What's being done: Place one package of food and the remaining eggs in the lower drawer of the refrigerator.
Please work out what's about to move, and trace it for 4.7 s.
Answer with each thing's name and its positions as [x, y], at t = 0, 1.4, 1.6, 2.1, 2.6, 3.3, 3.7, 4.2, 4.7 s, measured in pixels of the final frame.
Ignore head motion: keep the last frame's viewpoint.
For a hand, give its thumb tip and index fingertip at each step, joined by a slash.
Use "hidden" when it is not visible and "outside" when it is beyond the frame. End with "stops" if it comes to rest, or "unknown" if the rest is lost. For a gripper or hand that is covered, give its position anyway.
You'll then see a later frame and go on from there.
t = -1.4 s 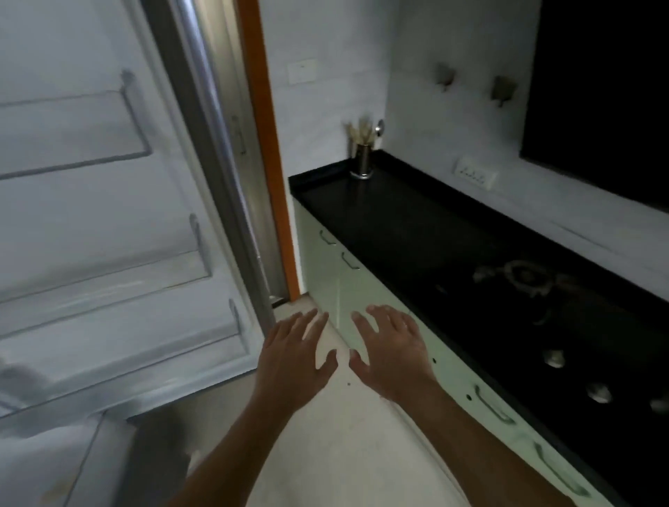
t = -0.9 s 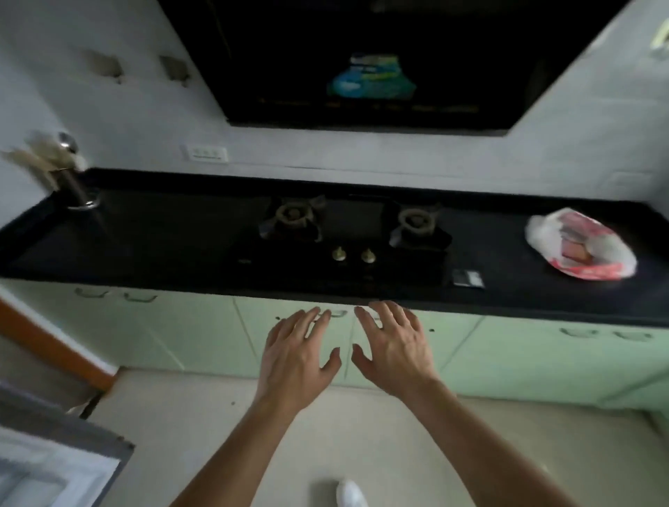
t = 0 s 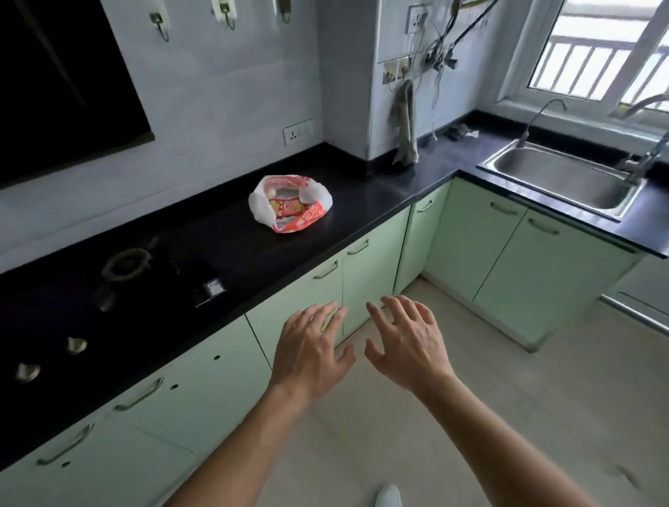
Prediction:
brown egg: [271, 193] [271, 193] [271, 193] [271, 193] [271, 193] [264, 192] [269, 193] [304, 165] [316, 166]
red food packet: [287, 207] [287, 207] [287, 207] [287, 207] [287, 207] [287, 206] [289, 207] [280, 182] [285, 176]
left hand: [350, 345]/[341, 312] [316, 189]/[307, 181] [312, 192]/[302, 183] [299, 197]/[285, 193] [291, 209]/[278, 198] [289, 215]/[280, 199] [287, 214]/[280, 203] [278, 186]/[279, 189] [290, 169]/[284, 179]
right hand: [367, 344]/[375, 309] [330, 186]/[332, 175] [326, 187]/[327, 177] [313, 186]/[310, 184] [294, 189]/[288, 184] [266, 195]/[262, 193] [269, 193]/[267, 189] [297, 166]/[301, 163] [308, 168]/[312, 170]

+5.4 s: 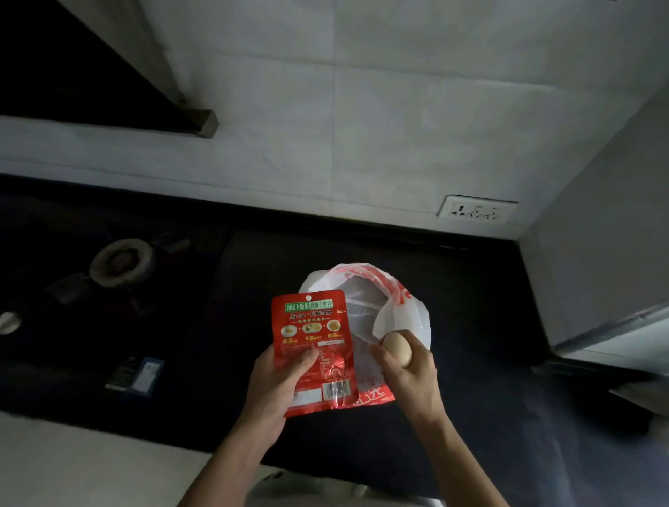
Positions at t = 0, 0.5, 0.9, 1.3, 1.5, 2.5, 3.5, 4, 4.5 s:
brown egg: [396, 348] [356, 385] [276, 487] outside outside hidden hidden hidden hidden
red food packet: [314, 351] [263, 420] outside outside outside hidden hidden hidden hidden
left hand: [325, 354]/[312, 341] [274, 426]/[257, 407] outside outside outside unknown
right hand: [371, 349]/[377, 349] [329, 396]/[339, 388] outside outside outside unknown

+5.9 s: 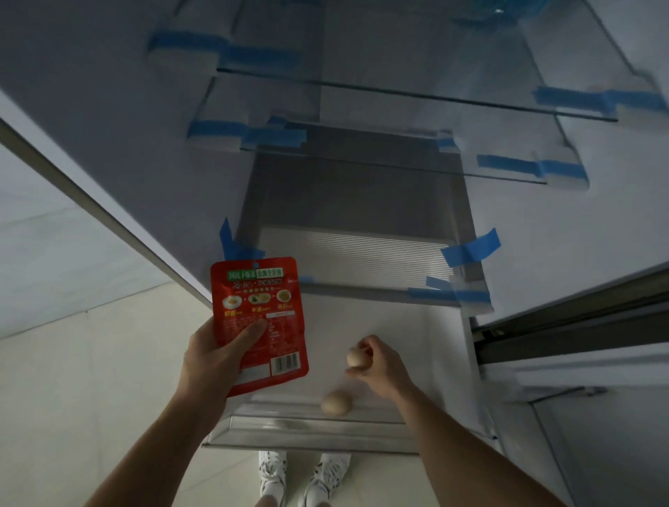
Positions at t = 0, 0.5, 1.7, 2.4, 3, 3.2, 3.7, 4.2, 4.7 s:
red food packet: [259, 324] [260, 322] [303, 269] [323, 250] [356, 205] stops
white refrigerator drawer: [345, 371] [345, 371] [345, 371] [345, 371] [345, 371] [345, 371] [345, 371] [345, 371] [358, 376]
left hand: [261, 322]/[252, 313] [262, 322]/[253, 312] [305, 273]/[303, 266] [337, 299]/[340, 260] [367, 248]/[367, 214] [364, 256]/[359, 214] [331, 392]/[328, 326] [306, 488]/[297, 410] [304, 461]/[296, 404]
right hand: [344, 374]/[359, 355] [347, 381]/[357, 360] [374, 319]/[388, 282] [362, 296]/[383, 262] [360, 300]/[384, 261] [358, 304]/[383, 264] [370, 355]/[392, 306] [367, 467]/[384, 406] [379, 468]/[394, 409]

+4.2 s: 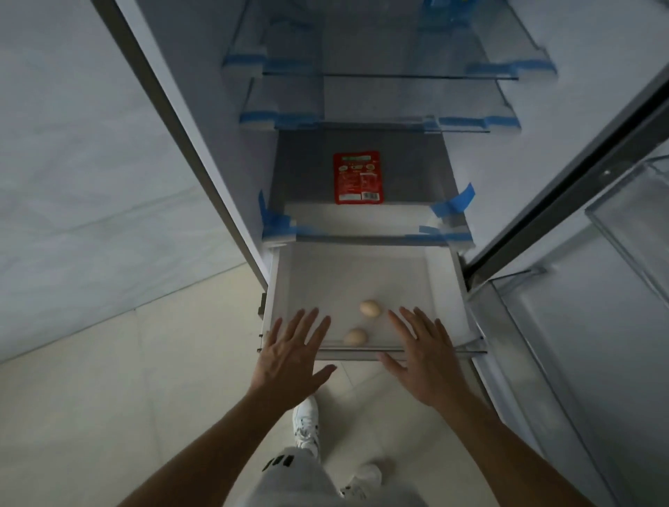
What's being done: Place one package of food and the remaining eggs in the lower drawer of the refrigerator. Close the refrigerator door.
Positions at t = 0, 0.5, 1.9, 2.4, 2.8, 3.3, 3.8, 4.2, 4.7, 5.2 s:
white refrigerator drawer: [368, 301] [370, 302] [363, 273] [360, 259] [358, 255] stops
left hand: [337, 369]/[325, 319] [334, 359]/[324, 316] [335, 287]/[326, 251] [331, 263]/[329, 226] [330, 257]/[331, 221] [330, 254]/[329, 220] [357, 245]/[349, 207] [372, 272]/[365, 217] [464, 322]/[481, 269] [525, 465]/[585, 430]
right hand: [380, 351]/[391, 315] [390, 361]/[400, 320] [382, 285]/[403, 248] [382, 266]/[395, 226] [381, 255]/[393, 222] [382, 247]/[393, 222] [376, 244]/[389, 202] [405, 249]/[422, 203] [510, 336]/[547, 302] outside

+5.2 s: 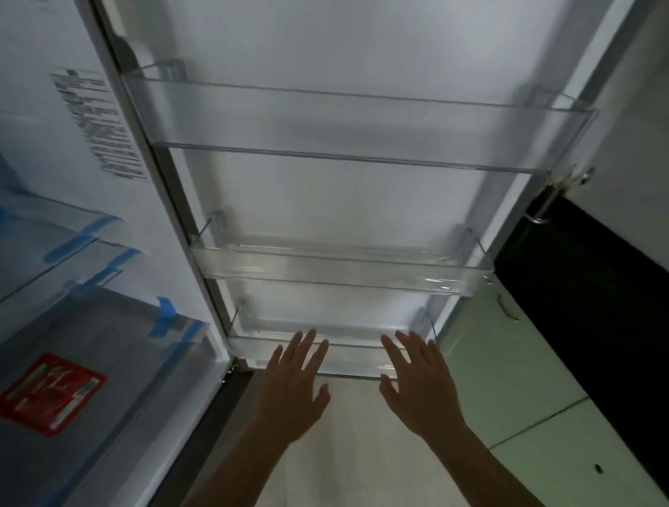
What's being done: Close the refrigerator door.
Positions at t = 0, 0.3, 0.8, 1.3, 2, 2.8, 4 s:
gray refrigerator door with clear shelves: [350, 188] [350, 188] [350, 188] [350, 188] [308, 307] [19, 253] outside
left hand: [327, 389]/[323, 344] [335, 389]/[332, 341] [325, 414]/[321, 356] outside/[328, 460] outside unknown
right hand: [387, 380]/[389, 341] [401, 397]/[401, 352] [399, 431]/[396, 378] outside/[351, 481] outside outside outside

